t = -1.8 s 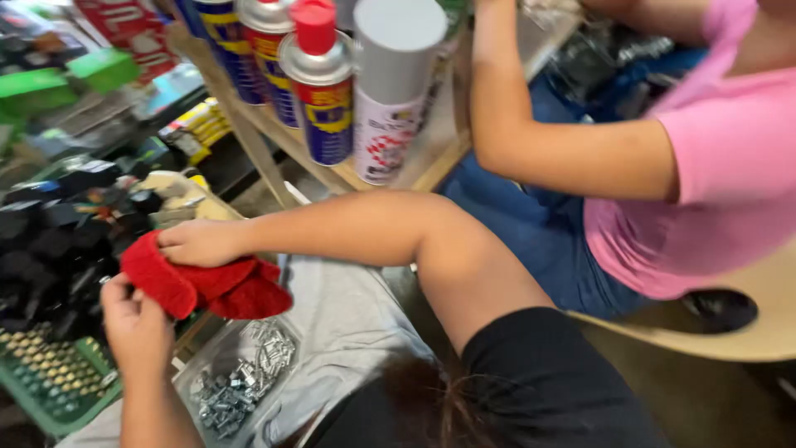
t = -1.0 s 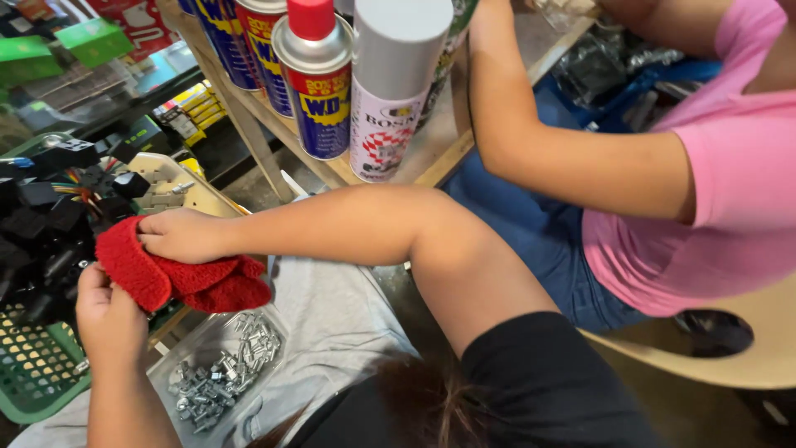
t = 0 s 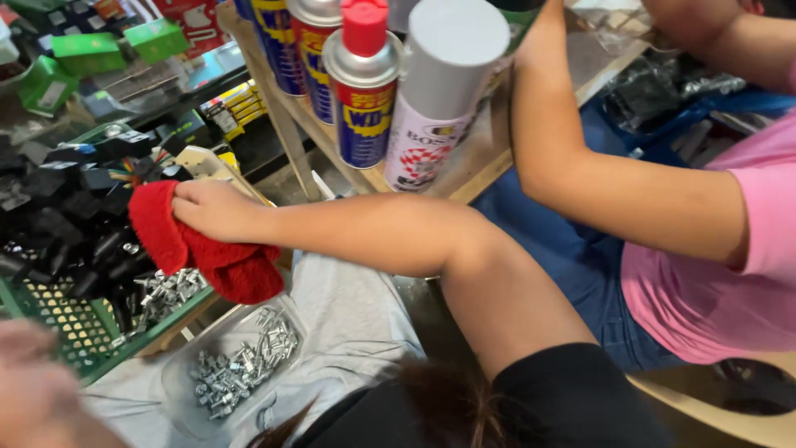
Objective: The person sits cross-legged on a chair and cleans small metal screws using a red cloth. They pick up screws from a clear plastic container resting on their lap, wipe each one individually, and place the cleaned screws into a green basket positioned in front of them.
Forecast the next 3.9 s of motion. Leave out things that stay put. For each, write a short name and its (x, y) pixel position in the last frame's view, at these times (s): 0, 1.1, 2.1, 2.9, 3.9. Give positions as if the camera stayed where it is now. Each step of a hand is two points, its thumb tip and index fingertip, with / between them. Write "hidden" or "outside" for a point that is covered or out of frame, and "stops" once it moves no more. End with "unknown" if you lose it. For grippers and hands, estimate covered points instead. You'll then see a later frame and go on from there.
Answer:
red cloth: (205, 251) (195, 256) (202, 272) (216, 260) (207, 249)
small silver screw: hidden hidden (128, 236) (146, 239) hidden
left hand: (50, 329)/(47, 320) (190, 277)/(192, 258) (125, 236)/(140, 234) (126, 228)/(132, 225) (148, 227)/(147, 219)
right hand: (178, 208)/(181, 216) (147, 215)/(167, 233) (151, 243)/(163, 251) (156, 218)/(165, 220) (153, 205)/(160, 202)

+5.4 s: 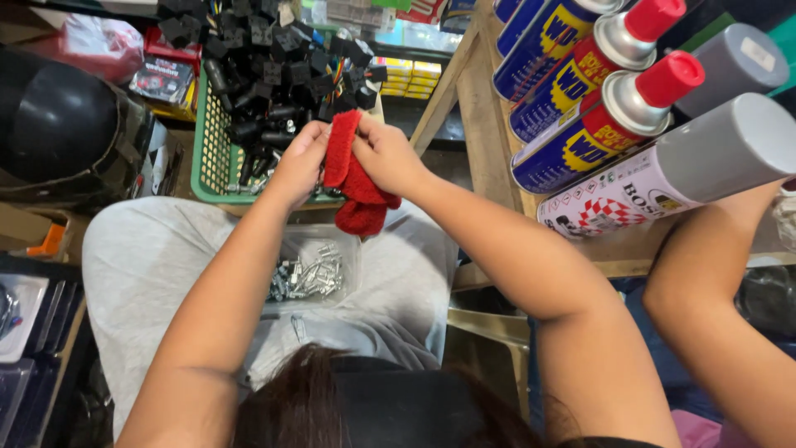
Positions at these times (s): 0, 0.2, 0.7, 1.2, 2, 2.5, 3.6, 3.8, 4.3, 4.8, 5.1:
red cloth: (354, 177) (354, 184) (358, 194) (352, 194) (380, 179) (391, 172) (375, 192) (373, 189) (368, 192) (363, 191) (360, 195)
small silver screw: hidden hidden (322, 126) (322, 132) (323, 141) (315, 175) hidden hidden hidden hidden hidden
left hand: (329, 131)/(340, 136) (328, 127)/(338, 136) (317, 128)/(321, 143) (323, 137)/(330, 148) (315, 141)/(300, 156) (313, 177)/(300, 178) (328, 160)/(332, 144) (326, 158)/(330, 138) (325, 156)/(323, 136) (330, 159)/(330, 132) (327, 153)/(331, 136)
right hand: (352, 140)/(343, 137) (349, 143)/(338, 145) (340, 147)/(339, 156) (342, 146)/(346, 157) (386, 123)/(370, 113) (391, 121)/(385, 122) (361, 153)/(364, 154) (360, 151)/(368, 152) (355, 145)/(354, 143) (344, 153)/(346, 159) (344, 156)/(348, 159)

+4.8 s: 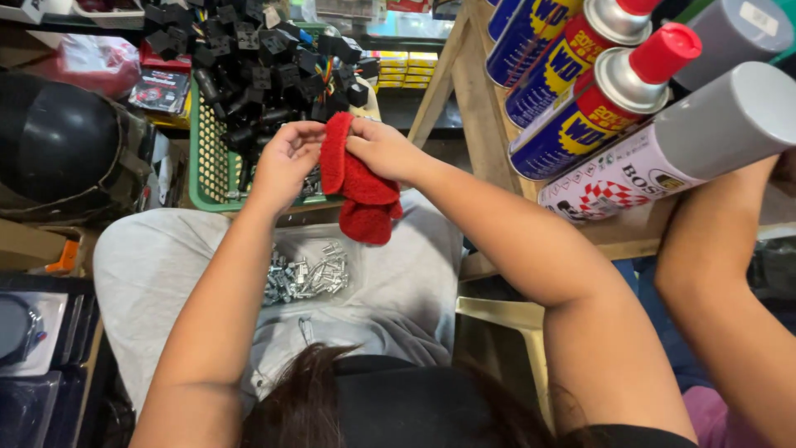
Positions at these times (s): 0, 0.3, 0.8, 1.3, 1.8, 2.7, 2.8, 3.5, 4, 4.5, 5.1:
red cloth: (357, 183) (354, 187) (352, 189) (355, 191) (355, 184) (349, 189) (352, 196) (350, 204) (349, 188) (358, 178) (339, 169)
left hand: (323, 153)/(321, 126) (319, 148)/(322, 130) (314, 141)/(325, 130) (317, 143)/(328, 134) (326, 146)/(321, 129) (318, 139)/(325, 132) (312, 134)/(319, 128) (310, 146)/(304, 140) (278, 170)/(272, 160) (307, 283)/(312, 266) (301, 299)/(299, 281)
right hand: (335, 146)/(338, 152) (336, 148)/(340, 152) (334, 158)/(336, 154) (334, 163)/(337, 161) (340, 124)/(334, 141) (337, 152)/(345, 165) (333, 163)/(341, 174) (333, 169)/(336, 169) (343, 145)/(333, 144) (357, 127)/(342, 136) (349, 147)/(335, 114)

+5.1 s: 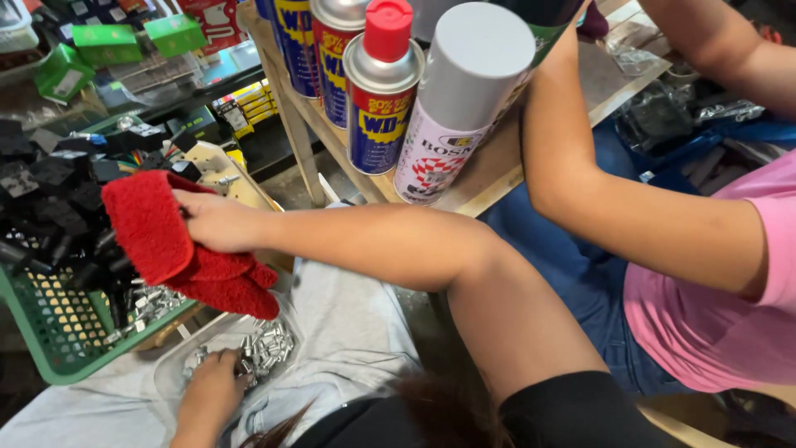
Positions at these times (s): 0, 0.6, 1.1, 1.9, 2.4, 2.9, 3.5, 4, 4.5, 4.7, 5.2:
red cloth: (184, 253) (178, 247) (181, 246) (199, 247) (195, 249) (200, 253) (199, 253) (210, 244) (213, 242) (223, 230) (220, 223)
handful of silver screws: hidden hidden hidden hidden hidden hidden (234, 360) (237, 361) (256, 354) hidden hidden
left hand: (247, 379)/(237, 363) (269, 373)/(260, 346) (250, 378)/(249, 348) (241, 356)/(239, 342) (238, 348)/(240, 343) (247, 345)/(242, 348) (223, 334)/(237, 343) (233, 321)/(243, 347) (265, 351)/(257, 359) (265, 360)/(256, 357) (255, 341)/(254, 358)
right hand: (178, 229)/(148, 204) (167, 225)/(148, 197) (166, 224)/(146, 196) (180, 253)/(157, 233) (176, 258)/(153, 240) (174, 255)/(154, 238) (173, 252)/(160, 238) (179, 231)/(171, 219) (188, 201)/(187, 186) (199, 184)/(199, 171) (204, 175)/(207, 165)

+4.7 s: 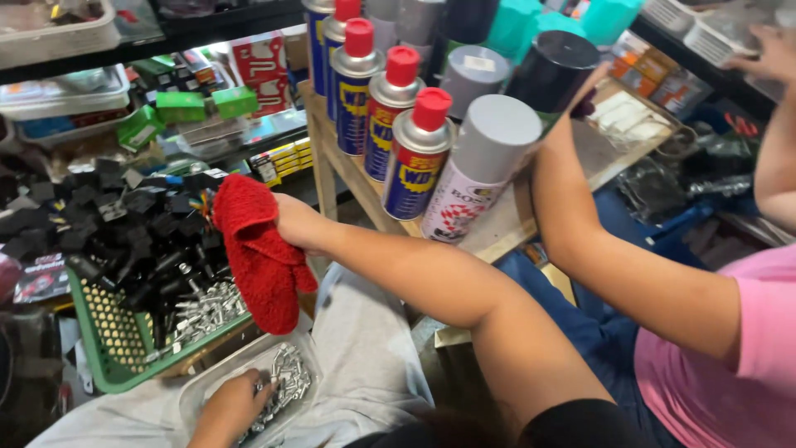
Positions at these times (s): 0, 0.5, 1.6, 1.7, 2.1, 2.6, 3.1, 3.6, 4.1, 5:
red cloth: (259, 253) (257, 246) (246, 268) (246, 270) (255, 274) (262, 289) (259, 286) (234, 277) (208, 269) (251, 284)
handful of silver screws: hidden hidden (201, 300) (196, 298) (184, 281) (217, 264) (215, 268) (208, 283) (200, 299) (207, 286)
left hand: (271, 388)/(262, 386) (267, 366)/(262, 384) (188, 267)/(205, 267) (181, 266)/(200, 271) (160, 251)/(181, 224) (219, 265)/(220, 253) (222, 268)/(217, 256) (202, 261)/(201, 248) (196, 267)/(200, 259) (201, 259)/(208, 261)
right hand: (247, 210)/(246, 199) (253, 202)/(253, 195) (231, 240)/(233, 241) (232, 253)/(234, 255) (237, 267)/(238, 272) (220, 262)/(224, 264) (225, 244)/(225, 254) (195, 253)/(203, 246) (217, 257)/(216, 250) (208, 240)/(212, 255)

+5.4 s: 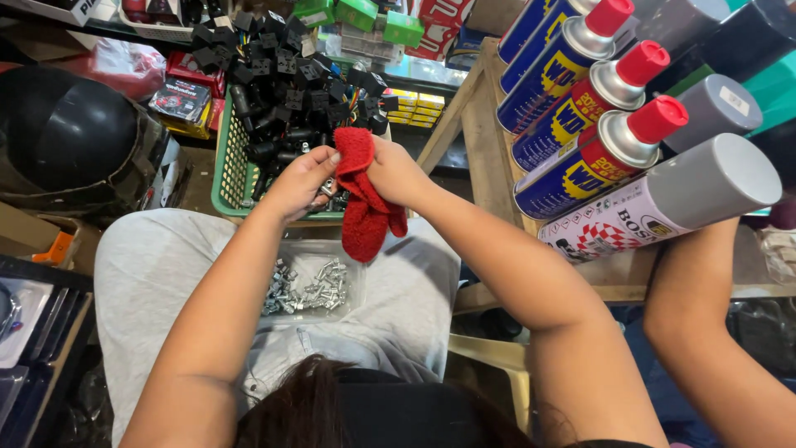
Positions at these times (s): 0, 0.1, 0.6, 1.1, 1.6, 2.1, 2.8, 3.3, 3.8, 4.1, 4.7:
red cloth: (362, 193) (360, 196) (351, 195) (355, 191) (360, 200) (364, 215) (362, 218) (362, 220) (355, 210) (368, 185) (363, 199)
handful of silver screws: (327, 188) (325, 189) (321, 188) (320, 190) (306, 179) (295, 181) hidden hidden hidden hidden hidden
small silver screw: hidden hidden hidden hidden hidden hidden hidden hidden (324, 257) (317, 169) (323, 168)
left hand: (337, 154)/(341, 163) (334, 151)/(340, 162) (329, 157)/(339, 162) (326, 159)/(335, 166) (316, 149)/(312, 141) (300, 148)/(304, 159) (291, 302)/(294, 302) (314, 294)/(308, 296) (318, 258)/(333, 243) (309, 163)/(313, 146) (320, 153)/(324, 131)
right hand: (356, 151)/(351, 155) (355, 152)/(353, 157) (352, 165)/(361, 166) (356, 168)/(365, 161) (365, 177)/(367, 173) (355, 192)/(361, 186) (349, 196)/(359, 189) (348, 199)/(358, 192) (352, 185)/(357, 182) (358, 155)/(353, 153) (346, 160)/(342, 157)

